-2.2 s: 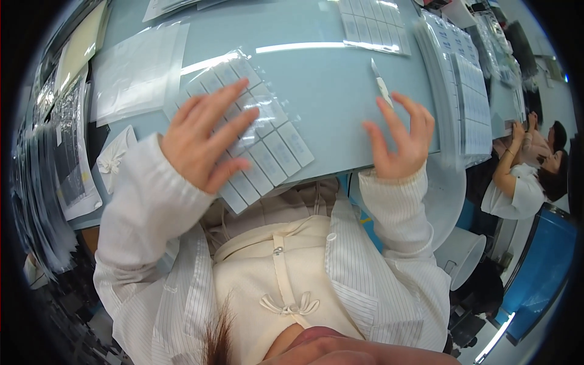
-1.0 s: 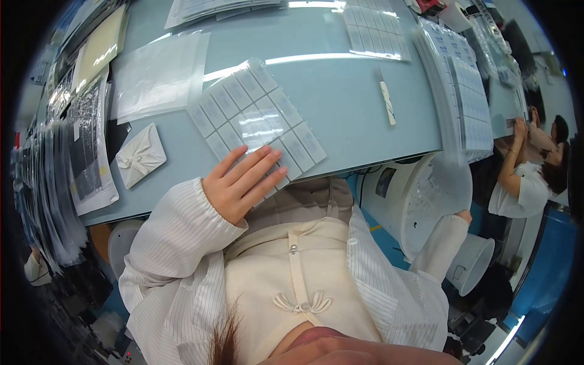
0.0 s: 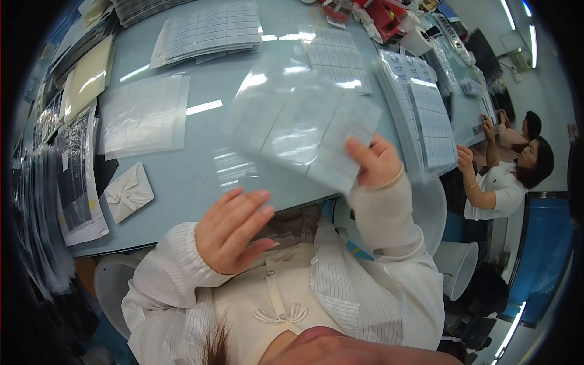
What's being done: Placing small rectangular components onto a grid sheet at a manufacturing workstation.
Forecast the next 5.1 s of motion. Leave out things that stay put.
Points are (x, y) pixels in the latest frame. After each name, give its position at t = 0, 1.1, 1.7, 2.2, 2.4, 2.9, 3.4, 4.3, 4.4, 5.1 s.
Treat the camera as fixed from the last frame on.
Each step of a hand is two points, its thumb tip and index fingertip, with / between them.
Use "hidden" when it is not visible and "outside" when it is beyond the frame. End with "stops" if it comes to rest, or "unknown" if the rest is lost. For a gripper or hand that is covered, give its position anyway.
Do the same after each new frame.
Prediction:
white label grid sheet: (306, 123) (431, 124) stops
white label grid sheet: hidden (211, 28) (209, 29) (212, 30) (221, 40) (257, 136) (262, 145) (252, 156) (243, 155) (243, 154)
white-handled knife: hidden (362, 126) (374, 122) stops
left hand: (266, 236)/(268, 207) (179, 100)/(182, 73) (173, 59)/(176, 54) (171, 60)/(171, 54) (194, 81)/(198, 70) (274, 196)/(274, 191) (273, 221)/(279, 207) (225, 175)/(229, 135) (238, 189)/(236, 137) (226, 171)/(227, 127)
right hand: (346, 139)/(337, 129) (364, 135)/(367, 127) (345, 132)/(346, 126) (320, 136)/(321, 131) (321, 135)/(322, 131) (301, 149)/(307, 120) (305, 134)/(336, 99) (248, 208)/(225, 227) (242, 239)/(223, 250) (284, 202)/(279, 169)

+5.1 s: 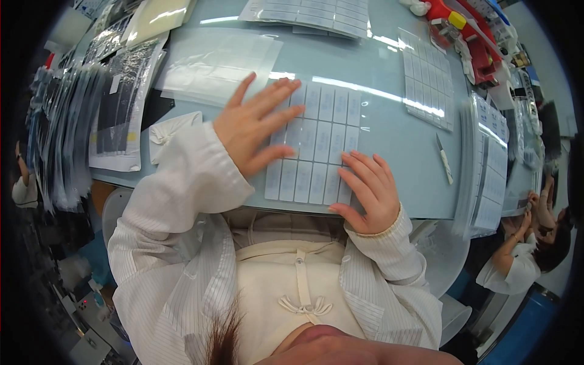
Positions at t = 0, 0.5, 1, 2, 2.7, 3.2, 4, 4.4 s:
translucent grid film: (160, 16) (161, 6) (157, 10) (279, 228) (316, 179) (310, 156) (468, 121) (456, 114)
translucent backing sheet: hidden hidden hidden hidden (286, 188) (276, 183) (247, 95) (222, 70)
left hand: (287, 153)/(304, 108) (163, 29)/(163, 21) (130, 13)/(127, 7) (269, 154)/(285, 134) (253, 189)/(290, 157) (259, 184)/(253, 166) (218, 74)/(219, 78) (183, 55)/(177, 38)
right hand: (333, 205)/(343, 172) (364, 178)/(369, 172) (374, 186)/(378, 182) (311, 223)/(300, 194) (351, 176)/(374, 141) (353, 185)/(361, 170) (447, 149)/(450, 156) (450, 154)/(451, 159)

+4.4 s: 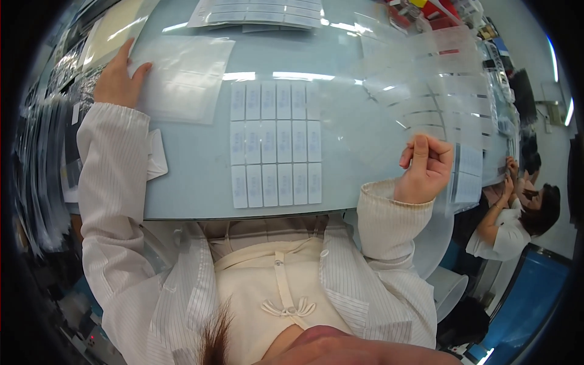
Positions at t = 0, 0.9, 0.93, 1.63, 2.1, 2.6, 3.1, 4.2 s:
white cloth-wrapped squeegee: (156, 155) (246, 266) (252, 265) (264, 253) (264, 254) (263, 255) (263, 254) (269, 248)
translucent grid film: (424, 96) (306, 131) (305, 129) (307, 132) (305, 133) (305, 134) (291, 138) (286, 140)
translucent backing sheet: (181, 79) (179, 109) stops
left hand: (141, 69)/(134, 53) (217, 266)/(226, 250) (220, 264)/(229, 249) (230, 242)/(234, 237) (229, 241)/(233, 238) (228, 241)/(233, 238) (227, 239)/(235, 233) (228, 242)/(231, 232)
right hand: (421, 136)/(424, 141) (342, 143)/(352, 144) (342, 143)/(352, 144) (345, 147)/(355, 147) stops

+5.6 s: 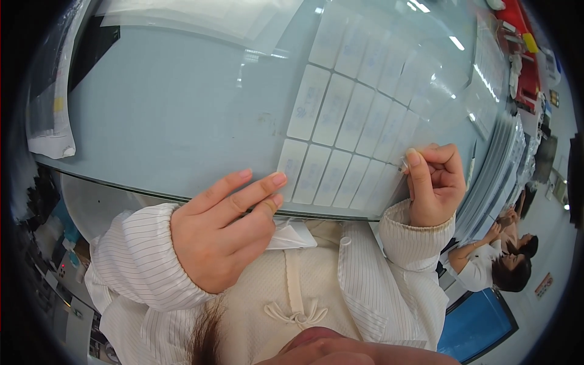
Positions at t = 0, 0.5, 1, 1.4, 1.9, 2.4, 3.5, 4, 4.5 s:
white cloth-wrapped squeegee: (287, 235) (286, 233) (285, 233) (283, 242) (304, 221) (337, 102) (424, 88) (375, 194) (424, 50)
translucent grid film: (360, 114) (359, 112) (356, 113) (353, 115) (348, 116) (344, 121) (354, 113) stops
left hand: (243, 233)/(260, 224) (236, 239)/(257, 224) (240, 234)/(258, 224) (243, 239)/(250, 227) (258, 205)/(292, 195) (293, 72)/(347, 70) (384, 56)/(424, 73) (338, 177)/(370, 171) (400, 34)/(419, 40)
right hand: (411, 152)/(422, 157) (408, 154)/(419, 157) (407, 149)/(418, 154) (405, 146)/(415, 151) (394, 146)/(403, 148) (391, 141)/(400, 145) (421, 159)/(424, 155) (424, 154)/(423, 150) (420, 154)/(420, 150)

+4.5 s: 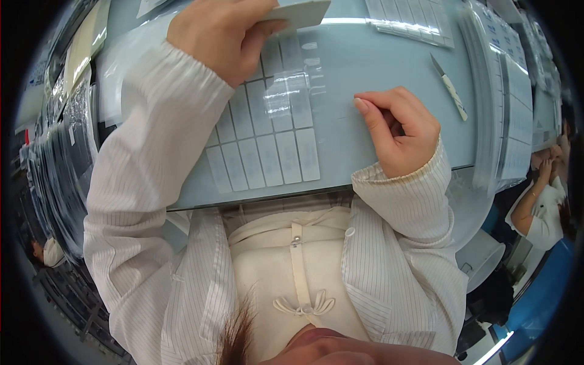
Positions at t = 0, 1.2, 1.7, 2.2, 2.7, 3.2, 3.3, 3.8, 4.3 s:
white cloth-wrapped squeegee: (294, 16) (231, 234) (136, 165) stops
translucent grid film: (263, 108) (263, 108) (263, 108) (267, 102) (253, 107) (249, 130) (238, 166) (218, 215) (236, 129)
left hand: (257, 25)/(271, 16) (221, 224)/(224, 216) (212, 203)/(194, 170) (251, 199)/(257, 171) (254, 201)/(257, 169) (253, 197)/(255, 168) (252, 197)/(254, 167) (247, 213)/(252, 174) (230, 204)/(243, 179)
right hand: (364, 104)/(363, 100) (374, 89)/(373, 79) (327, 36)/(311, 9) (322, 22)/(316, 7) (311, 18)/(315, 19) (238, 213)/(239, 206) (232, 259)/(224, 248) (219, 312)/(208, 300) (247, 169)/(239, 164)

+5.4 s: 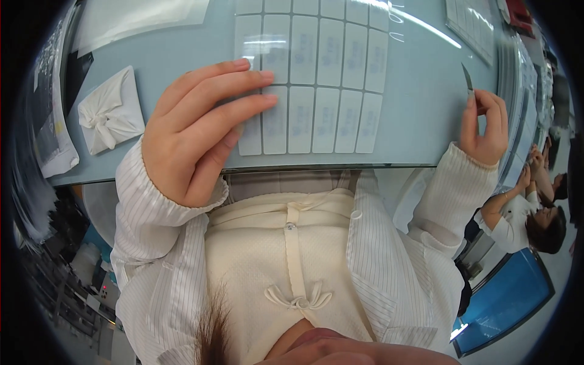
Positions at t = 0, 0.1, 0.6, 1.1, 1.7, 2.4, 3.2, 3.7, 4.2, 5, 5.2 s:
white-handled knife: (470, 89) (448, 108) (284, 164) (288, 162) (385, 167) (423, 171) outside outside outside outside outside
left hand: (221, 125)/(262, 94) (220, 129)/(259, 94) (230, 134)/(266, 97) (228, 132)/(266, 95) (221, 135)/(261, 100) (205, 133)/(247, 94) (265, 101)/(292, 38) (265, 102)/(289, 35) (261, 99)/(283, 38) (254, 97)/(283, 33) (259, 95)/(280, 33)
right hand: (479, 102)/(480, 92) (444, 115)/(444, 104) (323, 177)/(302, 153) (334, 178)/(304, 149) (402, 175)/(386, 155) (422, 173)/(418, 160) (341, 0)/outside (330, 1)/outside (391, 9)/outside (439, 27)/(433, 19) (437, 28)/(431, 20)

